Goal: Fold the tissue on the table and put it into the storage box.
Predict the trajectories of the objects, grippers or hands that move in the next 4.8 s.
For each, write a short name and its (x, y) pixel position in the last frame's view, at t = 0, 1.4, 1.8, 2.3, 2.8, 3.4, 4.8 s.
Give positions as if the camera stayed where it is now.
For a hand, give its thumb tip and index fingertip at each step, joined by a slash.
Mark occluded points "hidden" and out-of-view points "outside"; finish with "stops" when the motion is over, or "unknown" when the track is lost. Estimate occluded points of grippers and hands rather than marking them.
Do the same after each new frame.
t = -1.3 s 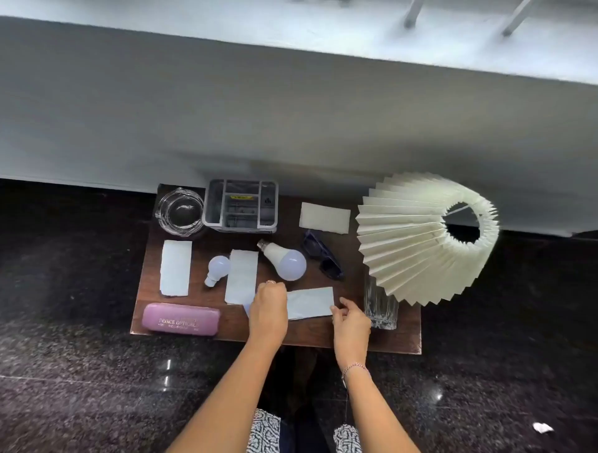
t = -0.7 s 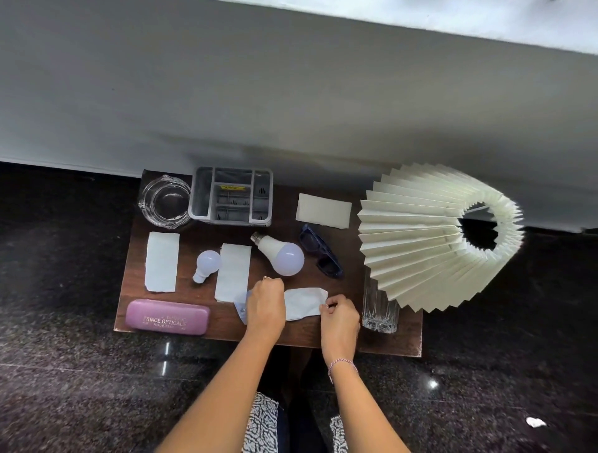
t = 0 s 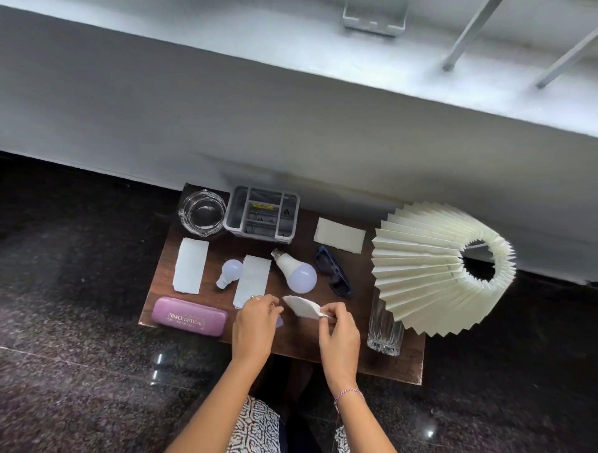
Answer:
white folded tissue: (304, 307) (269, 188) (274, 182) (273, 190) (267, 192) stops
left hand: (277, 302)/(276, 295) (251, 188)/(252, 183) (256, 183)/(256, 178) (254, 191)/(255, 185) (235, 214)/(233, 218) (230, 291)/(234, 287) (245, 300)/(245, 293)
right hand: (325, 319)/(320, 314) (274, 189)/(277, 185) (275, 186)/(281, 186) (280, 194)/(286, 198) (279, 205)/(283, 197) (257, 287)/(254, 275) (263, 308)/(260, 289)

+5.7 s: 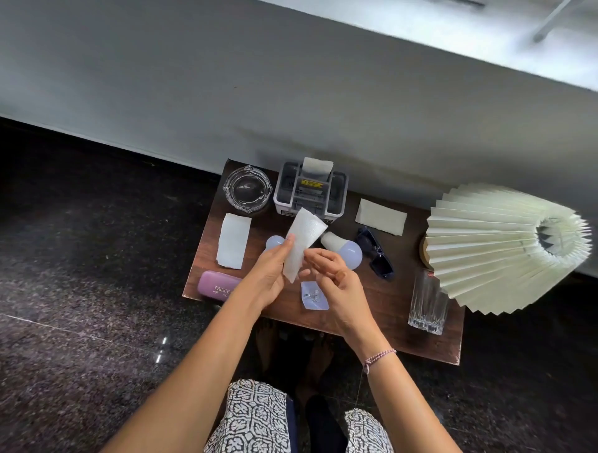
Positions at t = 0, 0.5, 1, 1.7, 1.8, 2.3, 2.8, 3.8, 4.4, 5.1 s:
white folded tissue: (303, 241) (297, 234) (299, 197) (299, 177) (296, 174) (283, 181) (285, 181) stops
white folded tissue: (234, 241) (234, 241) (234, 241) (234, 241) (234, 241) (234, 241) (234, 241) (235, 244) (229, 237) (300, 231)
left hand: (294, 235)/(307, 245) (295, 231)/(296, 233) (298, 207)/(292, 207) (270, 165)/(298, 170) (265, 161)/(297, 165) (261, 157)/(287, 162) (220, 175)/(238, 174) (226, 229)/(220, 228) (222, 222)/(214, 222) (292, 220)/(291, 218)
right hand: (318, 276)/(302, 252) (315, 258)/(310, 240) (320, 199)/(297, 208) (328, 167)/(291, 166) (324, 163)/(289, 163) (314, 161)/(283, 163) (295, 167)/(275, 158) (258, 221)/(247, 233) (241, 228)/(246, 227) (313, 226)/(313, 225)

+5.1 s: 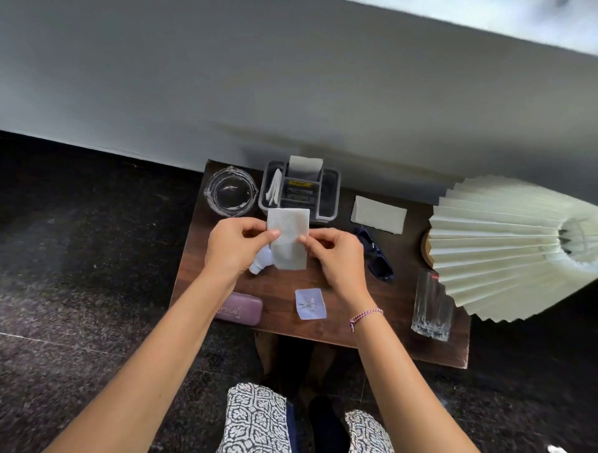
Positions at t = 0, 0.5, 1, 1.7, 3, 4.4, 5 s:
white folded tissue: (288, 238) (300, 193) (297, 203) hidden (290, 215) stops
white folded tissue: (378, 215) (378, 215) (378, 215) (378, 215) (374, 213) (360, 180) (346, 189)
left hand: (278, 229)/(276, 226) (288, 187)/(282, 184) (286, 195)/(282, 189) (350, 188)/(349, 189) (368, 208)/(363, 203) (357, 194)/(344, 195) (331, 193)/(329, 184)
right hand: (301, 234)/(302, 232) (314, 192)/(315, 187) (307, 205)/(306, 195) (371, 212)/(365, 206) (393, 227)/(394, 214) (381, 211)/(389, 188) (350, 221)/(364, 194)

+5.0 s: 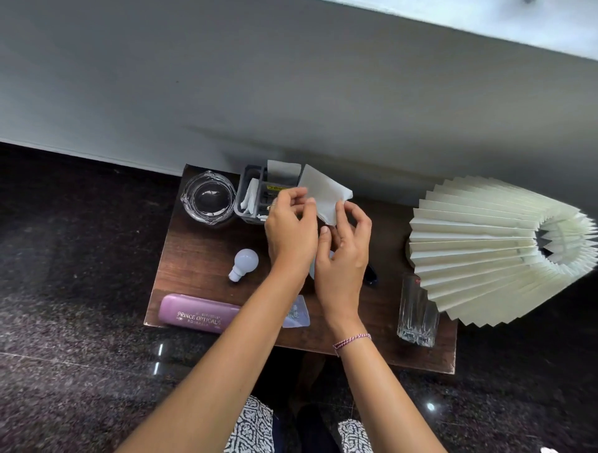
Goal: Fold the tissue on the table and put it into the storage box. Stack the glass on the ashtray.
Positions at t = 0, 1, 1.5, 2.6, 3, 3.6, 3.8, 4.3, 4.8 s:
clear drinking glass: (419, 312) (419, 312) (419, 312) (419, 312) (419, 312) (419, 312) (420, 319) (406, 319) (366, 336)
left hand: (308, 197)/(307, 187) (311, 180)/(330, 192) (292, 185)/(303, 194) (371, 289)/(375, 282) (385, 301)/(385, 295) (396, 300)/(393, 296) (397, 299)/(397, 297) (388, 314)/(390, 310) (345, 334)/(350, 331)
right hand: (327, 226)/(341, 198) (308, 214)/(311, 190) (322, 218)/(318, 203) (399, 312)/(397, 296) (414, 331)/(416, 314) (446, 324)/(453, 319) (436, 317)/(433, 316) (419, 322)/(419, 315) (378, 340)/(378, 329)

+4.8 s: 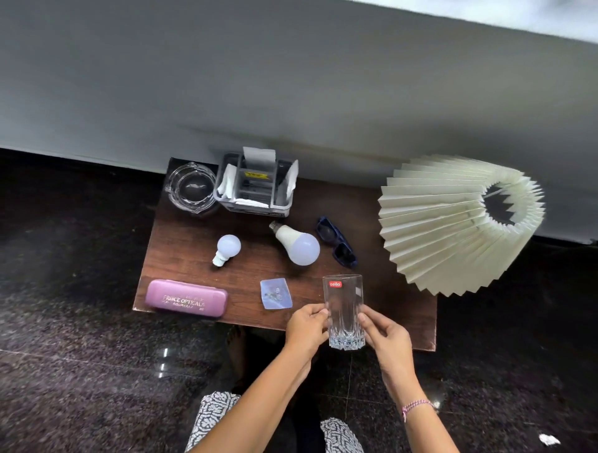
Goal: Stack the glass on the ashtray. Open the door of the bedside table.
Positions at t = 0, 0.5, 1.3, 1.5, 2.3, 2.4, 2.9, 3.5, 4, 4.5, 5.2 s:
clear drinking glass: (344, 312) (288, 309) (222, 260) (205, 245) (170, 188) (166, 180) (178, 169) (186, 176) stops
left hand: (324, 312)/(330, 309) (271, 311)/(276, 307) (188, 241)/(198, 251) (165, 204)/(181, 236) (143, 176)/(140, 183) (142, 172)/(140, 177) (159, 164)/(150, 164) (171, 170)/(165, 168) (171, 171)/(163, 172) (164, 163)/(160, 165) (245, 250)/(252, 250)
right hand: (356, 316)/(356, 306) (296, 310)/(299, 302) (224, 264)/(229, 249) (206, 252)/(211, 234) (176, 182)/(182, 191) (166, 160)/(175, 175) (189, 156)/(190, 167) (190, 161)/(198, 165) (185, 161)/(198, 159) (207, 158)/(216, 157) (265, 242)/(266, 231)

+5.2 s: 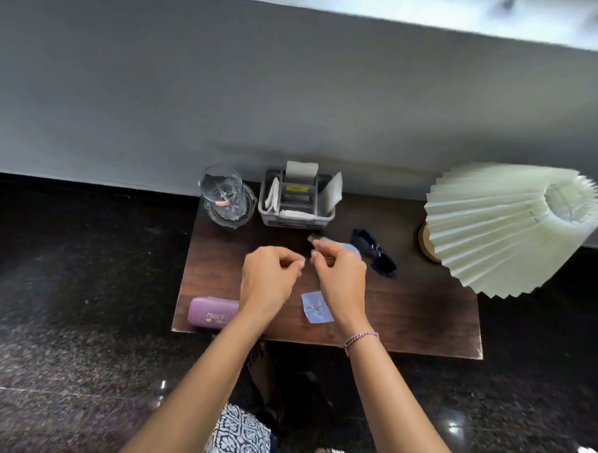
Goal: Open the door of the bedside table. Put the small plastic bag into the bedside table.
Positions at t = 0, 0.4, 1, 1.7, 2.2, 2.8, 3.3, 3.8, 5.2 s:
brown wooden cabinet door: hidden hidden (263, 346) (270, 363) (244, 388) (227, 411) (214, 421) (195, 424) (196, 434)
brown wooden cabinet door: hidden hidden (394, 358) (384, 376) (404, 404) (427, 427) (438, 439) (439, 442) (450, 440)
left hand: (300, 259)/(305, 259) (325, 336)/(329, 331) (327, 377)/(325, 369) (319, 373)/(289, 367) (294, 402)/(249, 394) (267, 451)/(264, 438) outside/(235, 450) outside (324, 343)/(312, 315)
right hand: (317, 250)/(315, 239) (357, 320)/(348, 309) (343, 366)/(340, 357) (357, 368)/(331, 383) (351, 419)/(388, 409) outside outside outside (349, 340)/(349, 317)

